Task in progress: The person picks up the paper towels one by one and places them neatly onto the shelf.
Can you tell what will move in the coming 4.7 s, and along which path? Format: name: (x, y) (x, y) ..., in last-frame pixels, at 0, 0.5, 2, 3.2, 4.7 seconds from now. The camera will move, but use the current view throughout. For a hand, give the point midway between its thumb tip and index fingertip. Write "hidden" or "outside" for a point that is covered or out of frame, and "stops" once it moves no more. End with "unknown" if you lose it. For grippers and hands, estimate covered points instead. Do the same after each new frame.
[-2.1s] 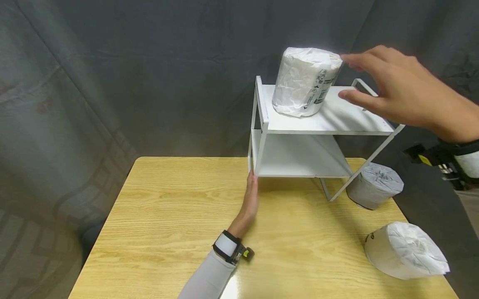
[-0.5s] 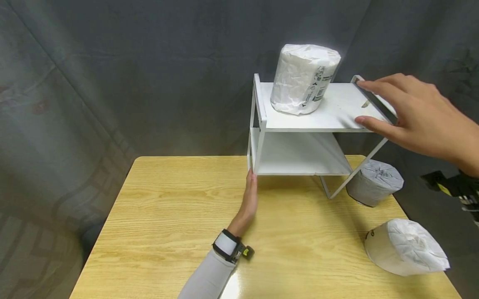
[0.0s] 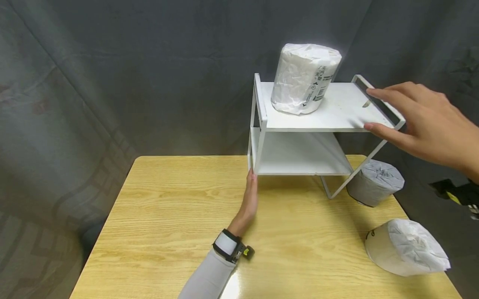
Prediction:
right hand: (374, 108) (384, 115) (398, 143) (393, 171) (397, 203)

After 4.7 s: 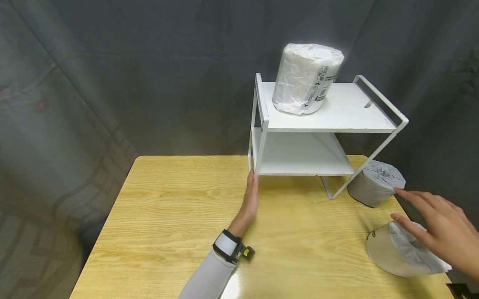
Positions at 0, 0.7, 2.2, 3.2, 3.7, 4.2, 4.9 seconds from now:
right hand: (398, 204) (397, 212) (398, 236) (405, 244) (402, 244) (400, 240) (398, 239)

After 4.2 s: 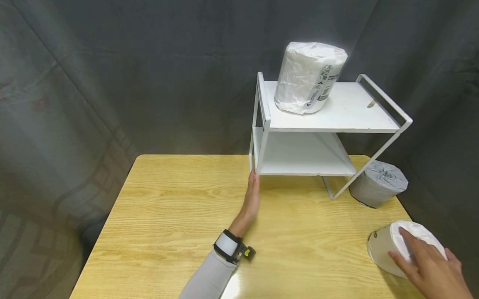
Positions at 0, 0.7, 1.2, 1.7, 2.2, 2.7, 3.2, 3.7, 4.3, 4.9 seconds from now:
white wrapped paper roll with black logo: (408, 250) (408, 250) (407, 249) (407, 249) (407, 250) (408, 249) (406, 247) (409, 245) (412, 243) (414, 238)
right hand: (402, 241) (400, 240) (402, 239) (402, 239) (401, 240) (401, 242) (401, 237) (403, 235) (405, 234) (408, 228)

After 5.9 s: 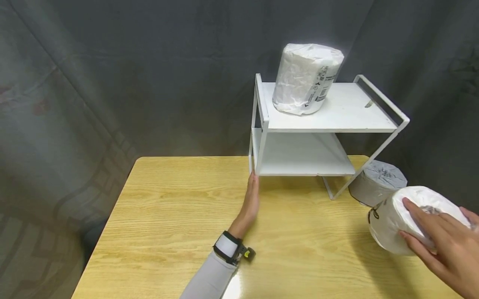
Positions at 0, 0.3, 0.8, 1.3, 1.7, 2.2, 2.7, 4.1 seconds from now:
white wrapped paper roll with black logo: (418, 222) (420, 219) (423, 209) (425, 203) (424, 196) (425, 188) (423, 179) hidden
right hand: (412, 218) (415, 217) (422, 205) (424, 200) (425, 192) (427, 183) (428, 175) unknown

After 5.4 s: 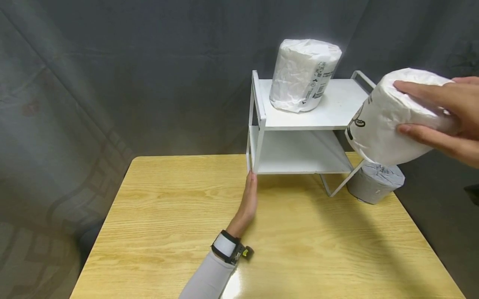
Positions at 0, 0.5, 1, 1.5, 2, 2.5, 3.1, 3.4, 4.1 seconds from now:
white wrapped paper roll with black logo: hidden (391, 109) (383, 103) (377, 99) (374, 97) (373, 94) (370, 91) (367, 89) (365, 86)

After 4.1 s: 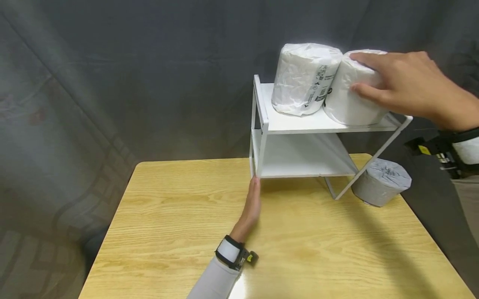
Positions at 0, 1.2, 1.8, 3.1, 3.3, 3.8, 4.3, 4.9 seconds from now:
right hand: (361, 69) (359, 68) (362, 67) (391, 41) (398, 40) (418, 39) (435, 47) (437, 70)

